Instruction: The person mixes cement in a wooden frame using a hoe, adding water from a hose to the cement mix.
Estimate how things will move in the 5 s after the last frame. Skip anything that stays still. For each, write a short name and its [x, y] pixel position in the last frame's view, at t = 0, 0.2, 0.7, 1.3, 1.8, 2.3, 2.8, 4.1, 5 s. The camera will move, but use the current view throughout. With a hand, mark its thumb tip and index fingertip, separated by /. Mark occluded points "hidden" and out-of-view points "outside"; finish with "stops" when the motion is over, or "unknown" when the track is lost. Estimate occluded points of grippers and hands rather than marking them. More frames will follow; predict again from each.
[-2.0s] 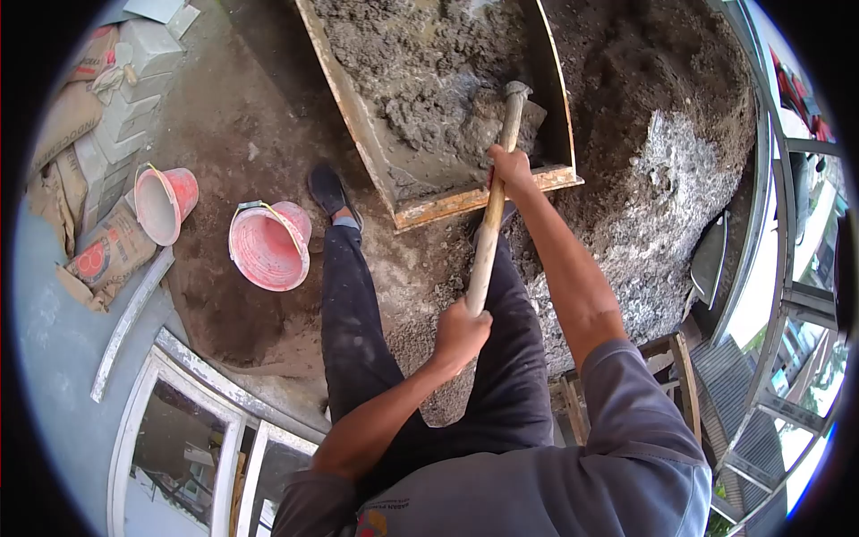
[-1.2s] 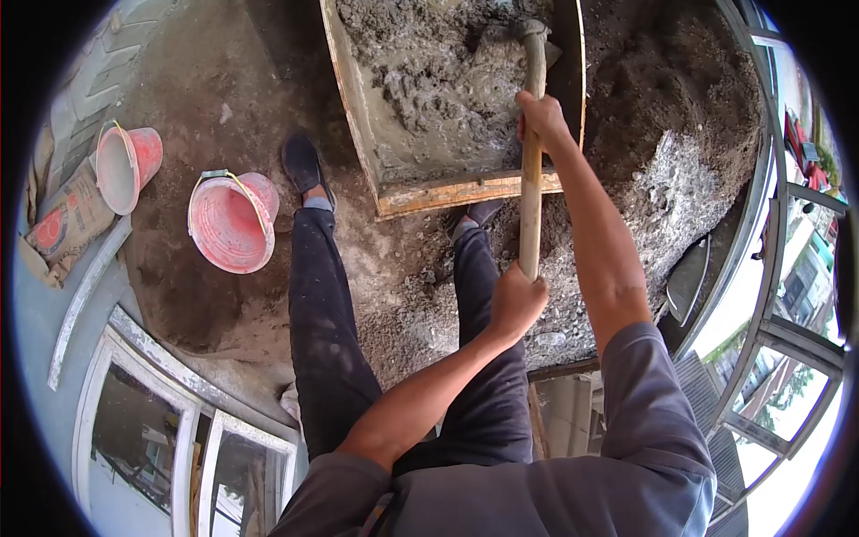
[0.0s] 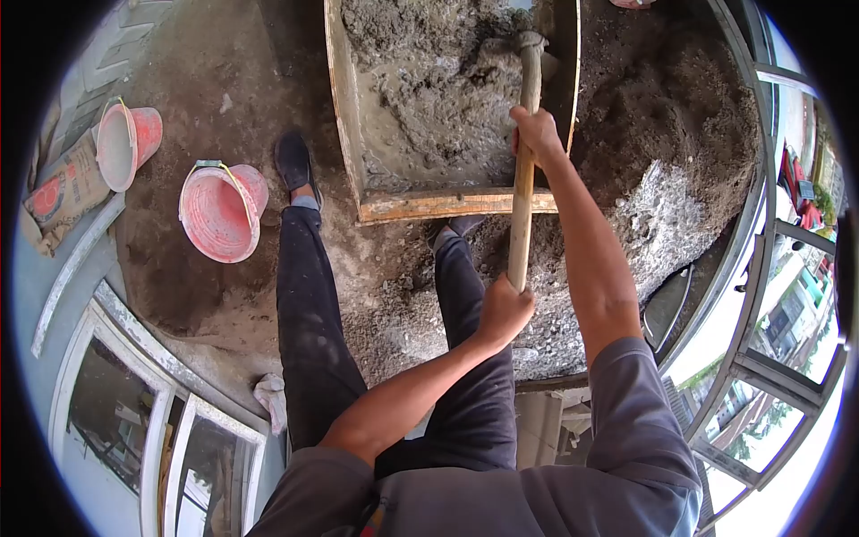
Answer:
hoe with long wooden handle: [526, 153] [495, 179] [496, 104] [468, 156] [414, 191] [452, 120] [411, 157] [452, 197] [428, 154]
left hand: [526, 286]/[519, 286] [462, 318]/[452, 316] [460, 285]/[445, 275] [450, 339]/[437, 338] [456, 322]/[449, 328] [440, 296]/[425, 290] [450, 296]/[444, 299] [464, 360]/[451, 358] [434, 321]/[421, 315]
right hand: [513, 110]/[514, 124] [491, 141]/[492, 152] [493, 42]/[495, 54] [453, 107]/[462, 119] [392, 149]/[401, 163] [442, 58]/[451, 69] [389, 119]/[400, 129] [435, 163]/[442, 172] [412, 115]/[422, 126]

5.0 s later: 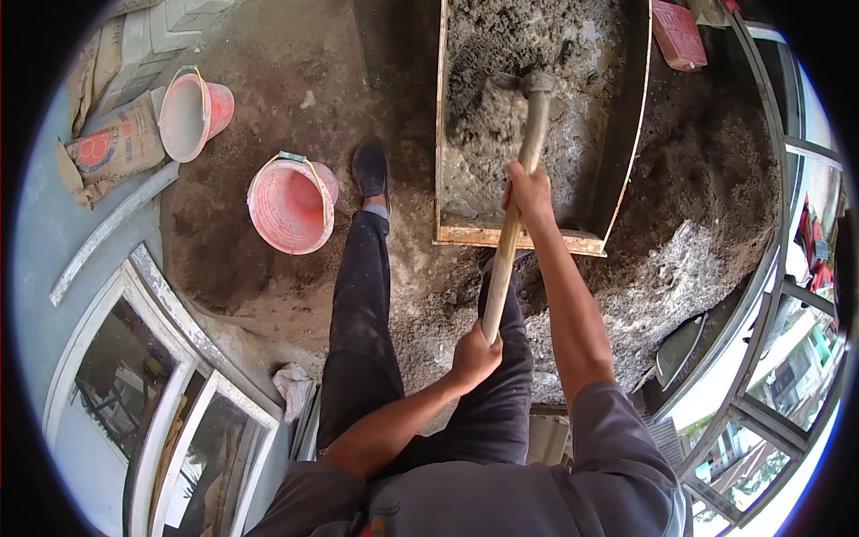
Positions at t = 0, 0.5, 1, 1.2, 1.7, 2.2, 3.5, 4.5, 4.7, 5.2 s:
hoe with long wooden handle: [518, 199] [504, 113] [502, 186] [521, 225] [555, 142] [531, 221] [566, 117] [557, 196] [599, 128] [560, 154]
left hand: [498, 336]/[487, 329] [478, 243]/[469, 235] [510, 319]/[504, 317] [503, 357]/[494, 352] [527, 267]/[516, 257] [483, 355]/[473, 347] [500, 242]/[490, 228] [497, 339]/[488, 330] [535, 258]/[527, 244] [527, 274]/[520, 263]
right hand: [511, 164]/[515, 174] [497, 66]/[500, 74] [487, 148]/[491, 166] [511, 197]/[514, 208] [550, 99]/[551, 111] [523, 196]/[526, 205] [576, 64]/[580, 71] [548, 174]/[550, 181] [611, 83]/[607, 92] [558, 113]/[554, 131]

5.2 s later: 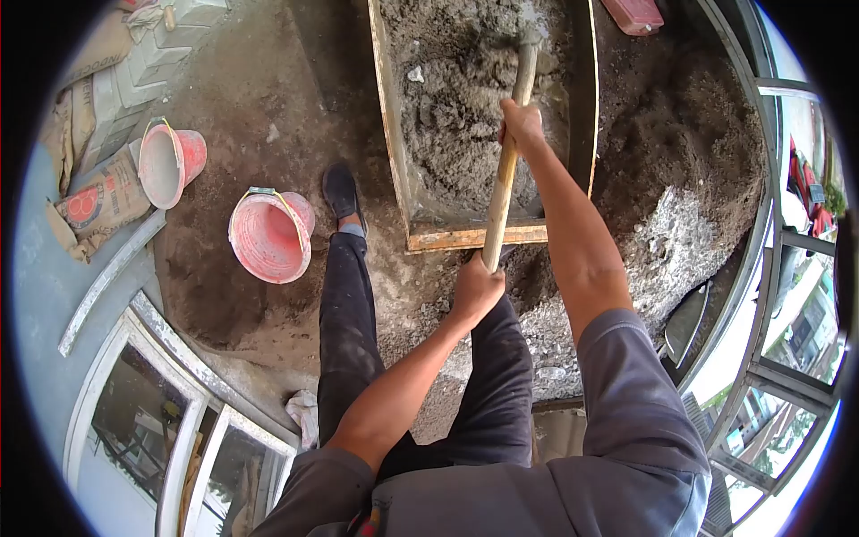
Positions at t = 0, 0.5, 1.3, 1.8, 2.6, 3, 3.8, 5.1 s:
hoe with long wooden handle: [511, 141] [527, 161] [481, 192] [561, 112] [563, 127] [549, 116] [559, 77] [504, 121]
left hand: [497, 270]/[489, 260] [496, 309]/[488, 300] [483, 333]/[476, 330] [559, 234]/[552, 227] [529, 289]/[522, 277] [548, 236]/[538, 230] [557, 201]/[550, 195] [509, 246]/[499, 242]
right hand: [504, 101]/[504, 119] [517, 131]/[522, 138] [465, 167]/[471, 177] [546, 69]/[550, 84] [548, 101]/[552, 110] [535, 75]/[537, 90] [543, 20]/[548, 31] [489, 76]/[492, 91]

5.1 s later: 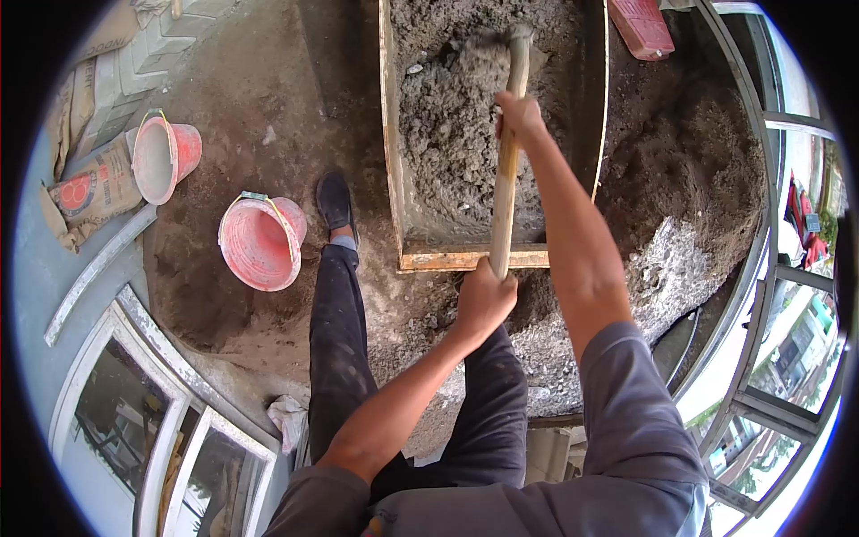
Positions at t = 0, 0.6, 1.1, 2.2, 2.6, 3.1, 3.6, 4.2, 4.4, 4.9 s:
hoe with long wooden handle: [510, 145] [540, 128] [534, 173] [446, 214] [491, 105] [476, 190] [444, 132] [464, 129] [448, 234] [463, 192]
left hand: [505, 276]/[495, 270] [519, 289]/[499, 284] [492, 354]/[477, 344] [463, 353]/[454, 347] [466, 274]/[451, 254] [452, 347]/[441, 336] [444, 265]/[436, 259] [460, 297]/[449, 289] [446, 381]/[438, 373] [459, 355]/[451, 347]
right hand: [498, 96]/[499, 112] [528, 64]/[531, 86] [525, 117]/[527, 130] [431, 173]/[438, 191] [486, 31]/[490, 44] [459, 161]/[465, 169] [434, 89]/[439, 109] [455, 81]/[459, 100] [435, 200]/[442, 212] [453, 138]/[459, 160]

